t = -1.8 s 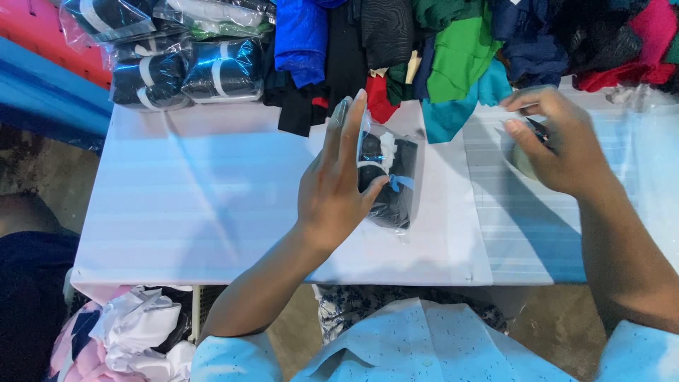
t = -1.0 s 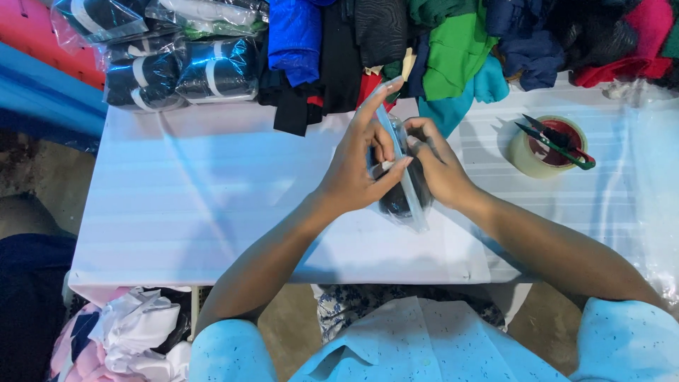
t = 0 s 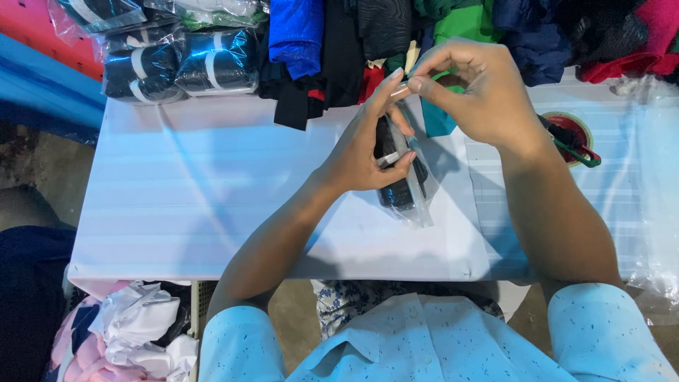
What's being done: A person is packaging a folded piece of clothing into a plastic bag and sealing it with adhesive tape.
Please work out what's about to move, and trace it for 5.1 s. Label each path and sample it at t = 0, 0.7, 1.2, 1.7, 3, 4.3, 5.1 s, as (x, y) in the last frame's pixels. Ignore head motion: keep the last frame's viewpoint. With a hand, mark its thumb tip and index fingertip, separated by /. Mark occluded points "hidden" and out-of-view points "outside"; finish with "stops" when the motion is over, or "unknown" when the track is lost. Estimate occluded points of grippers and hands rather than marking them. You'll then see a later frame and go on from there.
short strip of clear tape: (401, 90) (423, 132) (415, 136) (406, 141) (407, 144) (408, 146) (401, 145)
left hand: (419, 147)/(398, 75) (424, 157)/(388, 64) (422, 161)/(382, 66) (423, 162)/(384, 65) (422, 163)/(384, 64) (398, 142)/(386, 73) (385, 146)/(382, 80)
right hand: (409, 80)/(410, 81) (440, 122)/(440, 118) (414, 124)/(422, 120) (406, 130)/(416, 128) (408, 133)/(419, 132) (408, 137)/(415, 138) (412, 137)/(404, 124)

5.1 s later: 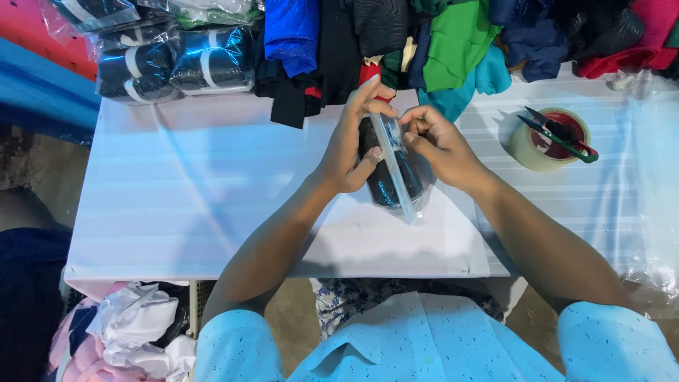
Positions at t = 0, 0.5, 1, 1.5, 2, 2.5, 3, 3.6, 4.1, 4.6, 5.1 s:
black folded garment in clear plastic bag: (395, 166) (390, 168) (387, 164) (386, 137) (396, 135) (401, 128) (408, 127) (407, 125) (408, 134) (405, 140) (406, 142)
left hand: (380, 144)/(377, 78) (375, 151)/(377, 88) (372, 149)/(375, 85) (343, 102)/(366, 100) (384, 126)/(367, 93) (351, 103)/(368, 80) (345, 99)/(339, 133) (351, 94)/(353, 133) (354, 128)/(359, 151) (355, 135)/(353, 143) (355, 143)/(358, 147)
right hand: (408, 135)/(400, 122) (405, 149)/(394, 143) (411, 179)/(386, 158) (402, 133)/(429, 94) (407, 130)/(434, 101) (410, 130)/(439, 100) (488, 103)/(456, 68) (471, 80)/(461, 116) (461, 110)/(478, 137) (460, 127)/(459, 142) (468, 142)/(464, 157)

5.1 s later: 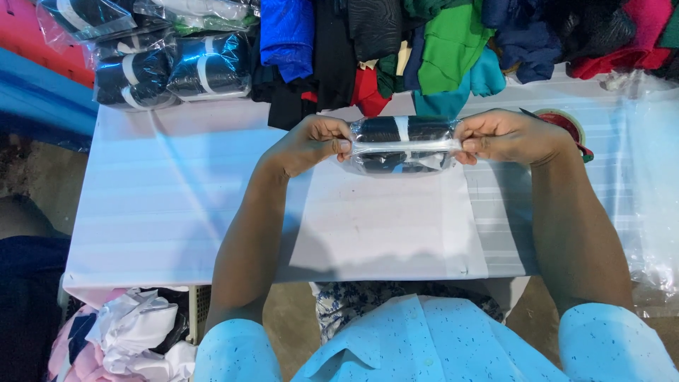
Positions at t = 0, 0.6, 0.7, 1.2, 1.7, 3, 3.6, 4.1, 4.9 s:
black folded garment in clear plastic bag: (403, 145) (405, 145) (401, 144) (394, 137) (398, 151) (348, 118) (368, 126) (376, 135) (382, 139)
left hand: (353, 147)/(356, 151) (364, 147)/(376, 113) (360, 149)/(371, 112) (373, 182)/(371, 97) (412, 202)/(381, 94) (340, 130)/(294, 70) (366, 146)/(320, 76) (373, 172)/(336, 78) (372, 173)/(353, 84)
right hand: (464, 145)/(461, 160) (453, 145)/(444, 137) (449, 141)/(449, 141) (448, 103)/(424, 100) (437, 123)/(397, 111) (391, 177)/(376, 174) (385, 183)/(418, 117) (388, 203)/(411, 100) (393, 201)/(423, 97)

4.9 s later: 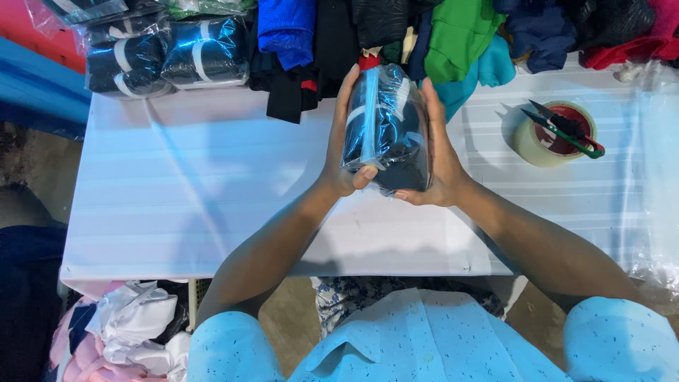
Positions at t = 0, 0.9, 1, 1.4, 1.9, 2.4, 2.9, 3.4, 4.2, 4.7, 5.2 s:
black folded garment in clear plastic bag: (385, 129) (384, 132) (383, 131) (369, 117) (356, 142) (360, 149) (361, 153) (351, 152) stops
roll of clear adhesive tape: (555, 134) (555, 134) (555, 134) (555, 134) (555, 134) (555, 134) (552, 138) (506, 110) (439, 120) (439, 128) (444, 133)
green and black thread snips: (563, 131) (563, 131) (563, 131) (563, 131) (563, 131) (563, 131) (575, 118) (569, 109) (535, 36) (497, 64) (452, 85)
left hand: (375, 166)/(355, 71) (379, 164)/(360, 74) (381, 164)/(359, 74) (385, 138)/(332, 66) (376, 189)/(377, 85) (395, 194)/(380, 89) (376, 106)/(372, 77) (432, 152)/(427, 73) (427, 161)/(409, 57) (421, 168)/(423, 74) (437, 151)/(433, 60)
right hand: (396, 194)/(429, 85) (393, 196)/(414, 86) (396, 203)/(414, 87) (433, 156)/(442, 67) (464, 113)/(455, 62) (461, 99)/(457, 79) (519, 164)/(595, 121) (494, 140)/(534, 127) (466, 83)/(511, 74) (445, 93)/(466, 89) (449, 100)/(440, 91)

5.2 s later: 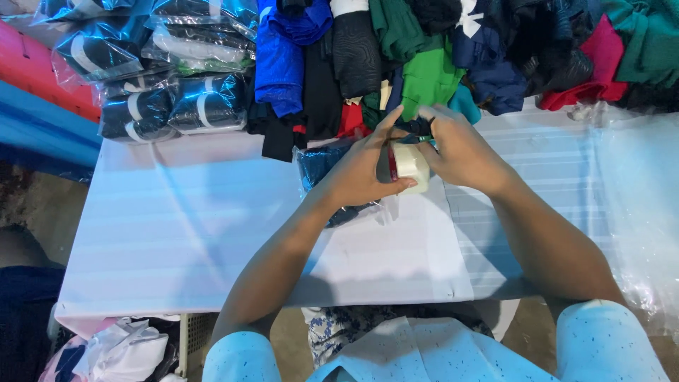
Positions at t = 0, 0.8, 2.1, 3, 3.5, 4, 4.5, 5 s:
roll of clear adhesive tape: (410, 167) (404, 181) (394, 183) (390, 183) stops
green and black thread snips: (416, 127) (412, 135) (417, 120) (412, 125) (413, 117) (431, 98) (462, 104) (450, 151)
left hand: (412, 183)/(403, 107) (411, 195)/(401, 133) (405, 193)/(404, 122) (399, 180)/(388, 102) (401, 188)/(397, 110) (402, 193)/(406, 121) (400, 187)/(394, 116) (401, 187)/(400, 124)
right hand: (421, 139)/(412, 131) (414, 161)/(414, 148) (404, 151)/(414, 132) (409, 140)/(418, 124) (398, 139)/(409, 119) (406, 121)/(426, 109) (478, 104)/(458, 94) (460, 151)/(465, 161)

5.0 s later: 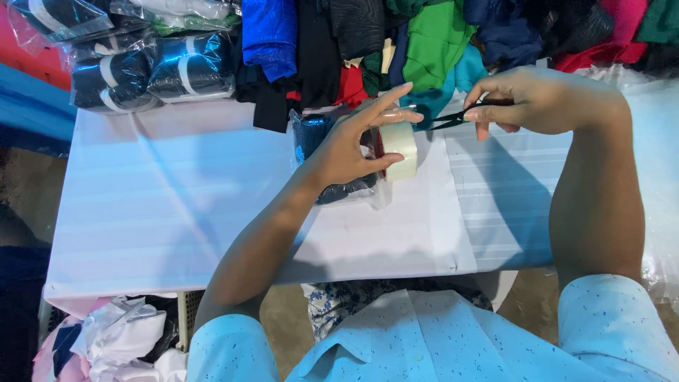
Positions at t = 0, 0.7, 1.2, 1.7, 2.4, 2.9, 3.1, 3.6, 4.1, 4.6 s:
green and black thread snips: (462, 117) (447, 121) (440, 119) (433, 121) (431, 122) (435, 123) (432, 123) (422, 125) (427, 132) (445, 96)
left hand: (406, 158)/(408, 86) (406, 159)/(411, 90) (409, 162)/(420, 94) (409, 164)/(420, 95) (409, 163)/(418, 95) (408, 162)/(419, 90) (408, 163)/(419, 91) (407, 163)/(415, 94) (409, 161)/(414, 86) (406, 156)/(401, 77)
right hand: (470, 117)/(473, 128) (448, 137)/(440, 125) (435, 129)/(431, 132) (427, 126)/(428, 138) (425, 128)/(429, 138) (430, 132)/(430, 138) (430, 130)/(432, 135) (416, 137)/(432, 142) (423, 139)/(423, 146) (435, 154)/(448, 115)

